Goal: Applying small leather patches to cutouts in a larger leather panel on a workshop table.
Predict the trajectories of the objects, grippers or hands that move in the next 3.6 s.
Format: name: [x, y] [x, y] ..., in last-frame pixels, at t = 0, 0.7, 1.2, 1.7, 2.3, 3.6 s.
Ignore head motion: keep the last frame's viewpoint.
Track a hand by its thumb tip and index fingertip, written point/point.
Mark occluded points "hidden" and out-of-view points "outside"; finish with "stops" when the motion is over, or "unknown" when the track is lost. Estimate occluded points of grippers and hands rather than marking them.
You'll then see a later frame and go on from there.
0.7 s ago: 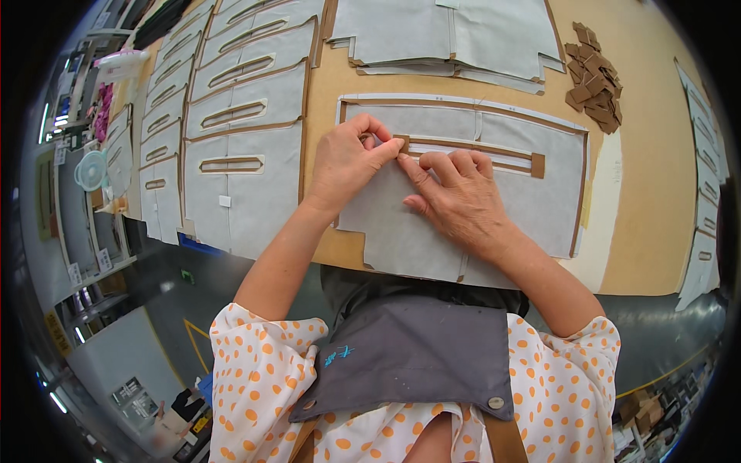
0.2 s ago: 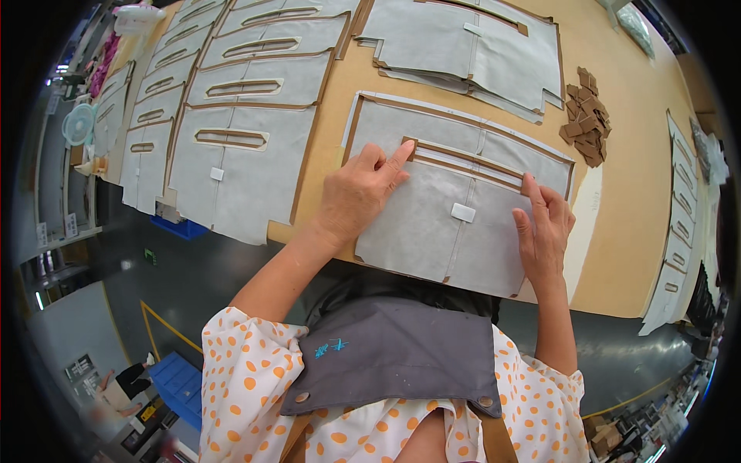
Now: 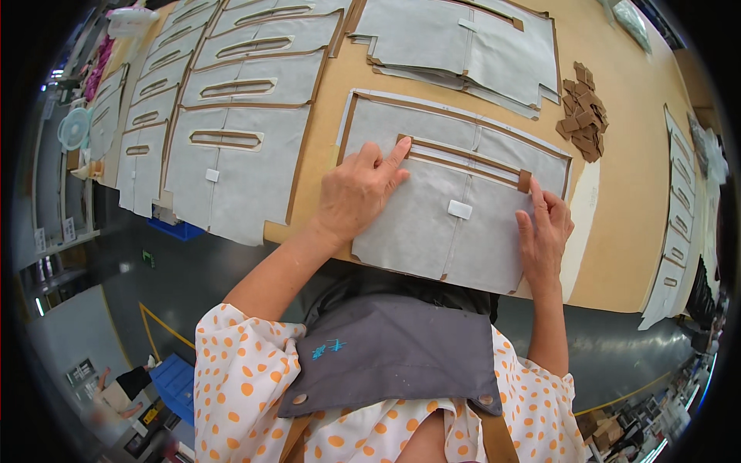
grey leather panel with brown-trimmed slot: [460, 192] [460, 192] [460, 192] [460, 192] [460, 194] [484, 31]
small brown leather patch: [403, 144] [403, 144] [403, 144] [403, 144] [403, 144] outside
left hand: [402, 175]/[411, 143] [400, 178]/[408, 143] [402, 179]/[407, 143] [404, 179]/[410, 142] [405, 173]/[411, 140] outside/[360, 9]
right hand: [516, 212]/[532, 182] [498, 215]/[522, 182] [505, 208]/[524, 179] [505, 211]/[528, 183] [567, 166]/[572, 161] [579, 38]/[576, 49]

